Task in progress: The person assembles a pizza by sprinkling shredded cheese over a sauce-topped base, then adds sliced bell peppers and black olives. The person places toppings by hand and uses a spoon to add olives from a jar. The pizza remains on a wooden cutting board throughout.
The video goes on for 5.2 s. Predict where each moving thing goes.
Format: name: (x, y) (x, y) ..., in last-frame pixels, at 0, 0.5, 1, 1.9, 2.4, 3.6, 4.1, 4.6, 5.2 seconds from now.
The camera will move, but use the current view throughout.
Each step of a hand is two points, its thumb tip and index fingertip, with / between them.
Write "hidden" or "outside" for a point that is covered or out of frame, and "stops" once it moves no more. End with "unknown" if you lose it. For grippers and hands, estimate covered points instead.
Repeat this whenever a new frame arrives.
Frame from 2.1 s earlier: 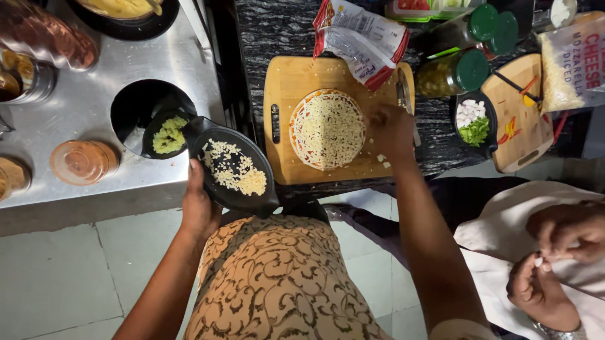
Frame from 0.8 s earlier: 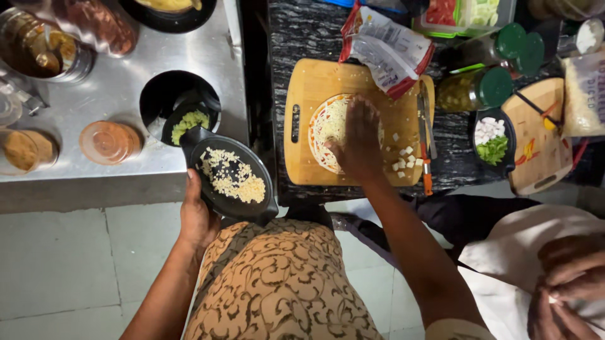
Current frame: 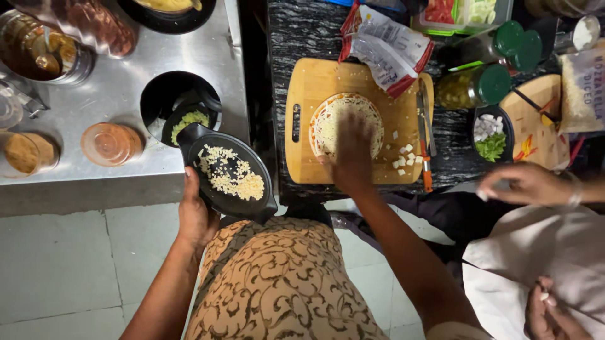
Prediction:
black oval dish of diced cheese: (228, 173) (244, 163) (314, 92) (316, 21) stops
left hand: (186, 168)/(210, 156) (203, 154)/(225, 143) (298, 53)/(289, 52) (291, 4)/(282, 5) (292, 87)/(288, 86) (263, 168)/(259, 163) (243, 181)/(237, 173) (237, 188)/(231, 181) (223, 191)/(218, 185)
right hand: (319, 156)/(344, 119) (371, 148)/(377, 135) (334, 132)/(330, 128) (345, 136)/(352, 124) (395, 141)/(399, 136) (380, 130)/(381, 129) (418, 141)/(421, 135) (400, 146)/(400, 142) (431, 145)/(430, 139)

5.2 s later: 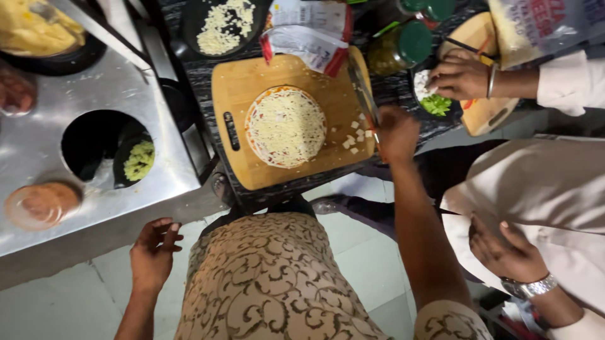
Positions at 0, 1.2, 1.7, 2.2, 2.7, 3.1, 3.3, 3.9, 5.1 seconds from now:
orange-handled knife: (368, 113) (368, 113) (364, 113) (360, 107) (359, 97) (355, 98) (355, 98) (370, 110) (358, 112)
steel knife: (367, 93) (367, 93) (367, 93) (362, 86) (358, 82) (358, 90) stops
left hand: (177, 225)/(172, 220) (179, 224)/(174, 219) (203, 205)/(198, 197) (199, 215)/(194, 208) (196, 213)/(191, 206) (196, 215)/(192, 207) (197, 214)/(193, 206) (190, 217)/(185, 210) (192, 219)/(186, 213)
right hand: (380, 118)/(377, 112) (366, 118)/(362, 114) (360, 123)/(362, 117) (369, 128)/(377, 123) (364, 123)/(363, 110) (346, 123)/(351, 118) (317, 117)/(320, 109) (399, 135)/(400, 131) (322, 118)/(325, 114)

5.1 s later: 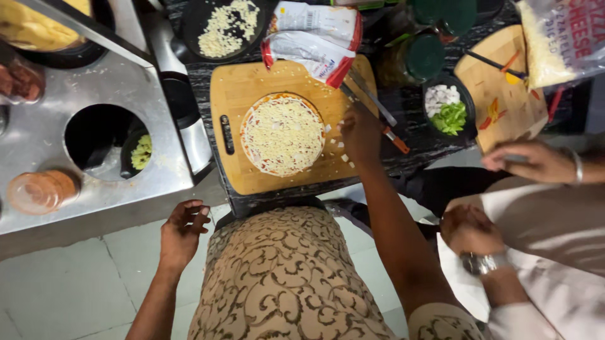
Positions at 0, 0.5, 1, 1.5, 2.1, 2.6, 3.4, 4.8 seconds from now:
bunch of red and yellow pepper strips: (492, 114) (492, 114) (492, 114) (492, 114) (492, 114) (492, 114) (515, 134) (563, 120)
left hand: (206, 211)/(200, 205) (204, 213)/(199, 207) (200, 215)/(196, 208) (195, 217)/(191, 211) (193, 222)/(189, 216) (191, 214)/(187, 207) (211, 213)/(207, 203) (447, 170)/(454, 174)
right hand: (342, 122)/(345, 118) (307, 112)/(307, 101) (342, 138)/(339, 126) (326, 134)/(329, 130) (368, 147)/(367, 138) (343, 144)/(344, 142) (497, 145)/(501, 136) (490, 130)/(497, 116)

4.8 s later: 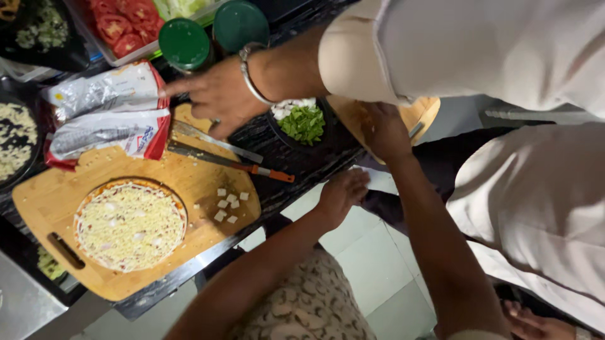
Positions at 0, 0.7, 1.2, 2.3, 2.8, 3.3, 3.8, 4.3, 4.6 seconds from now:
bunch of red and yellow pepper strips: (369, 127) (368, 143) (367, 156) outside (4, 318) outside (12, 334) outside outside
yellow pepper strip: hidden hidden hidden hidden hidden (120, 218) (57, 248) stops
yellow pepper strip: hidden hidden hidden hidden hidden hidden hidden (102, 206) (74, 225)
left hand: (348, 172)/(361, 171) (347, 138)/(360, 143) (357, 154)/(365, 150) (73, 281)/(87, 260) (87, 258)/(97, 245) (80, 280)/(92, 268) (106, 268)/(114, 258) (91, 276)/(110, 262) (91, 279)/(102, 263)
right hand: (364, 119)/(363, 101) (353, 144)/(355, 139) (376, 165)/(375, 151) (106, 271)/(100, 263) (154, 221)/(155, 212) (144, 198)/(140, 194) (103, 269)/(93, 265) (104, 184)/(101, 184) (101, 259)/(82, 257)

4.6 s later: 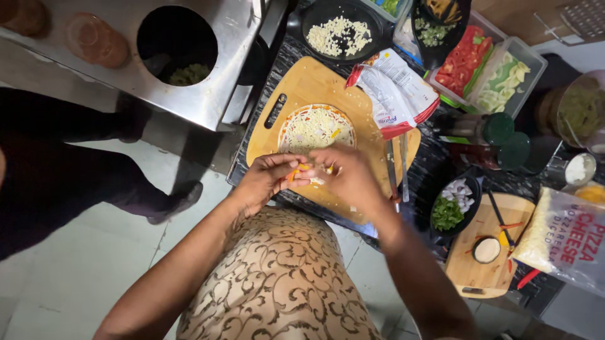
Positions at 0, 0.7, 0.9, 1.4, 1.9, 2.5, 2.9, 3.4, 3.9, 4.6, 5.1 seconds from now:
bunch of red and yellow pepper strips: (299, 171) (288, 171) (290, 170) (272, 170) (290, 173) (289, 163) (283, 159) (284, 168) (286, 177) (296, 190) (289, 177)
left hand: (294, 163)/(306, 162) (292, 172)/(302, 157) (294, 176)/(304, 151) (271, 174)/(283, 153) (287, 175)/(299, 161) (285, 166)/(296, 162) (278, 162)/(286, 158) (295, 187)/(302, 188) (282, 194)/(302, 165) (296, 197)/(308, 190) (284, 182)/(299, 172)
right hand: (320, 164)/(318, 151) (316, 145)/(313, 137) (299, 169)/(297, 161) (313, 151)/(318, 145) (291, 186)/(290, 174) (304, 181)/(304, 174) (319, 134)/(319, 130) (310, 188)/(310, 182) (328, 164)/(337, 152) (305, 194)/(307, 186) (355, 163)/(356, 161)

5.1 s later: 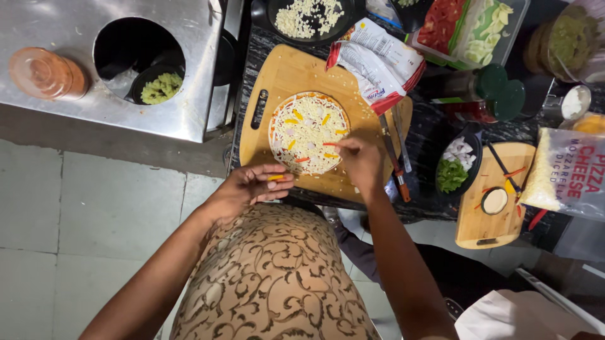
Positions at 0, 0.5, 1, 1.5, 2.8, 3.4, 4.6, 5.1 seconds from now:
left hand: (272, 185)/(285, 170) (286, 185)/(295, 170) (265, 172)/(279, 166) (264, 178)/(269, 171) (251, 190)/(249, 185) (255, 196)/(249, 190) (223, 205)/(221, 198) (210, 201)/(211, 193)
right hand: (339, 146)/(340, 143) (293, 186)/(293, 172) (319, 149)/(322, 144) (309, 163)/(309, 150) (468, 207)/(467, 207) (482, 202)/(486, 202) (326, 157)/(318, 147) (316, 145)/(308, 141)

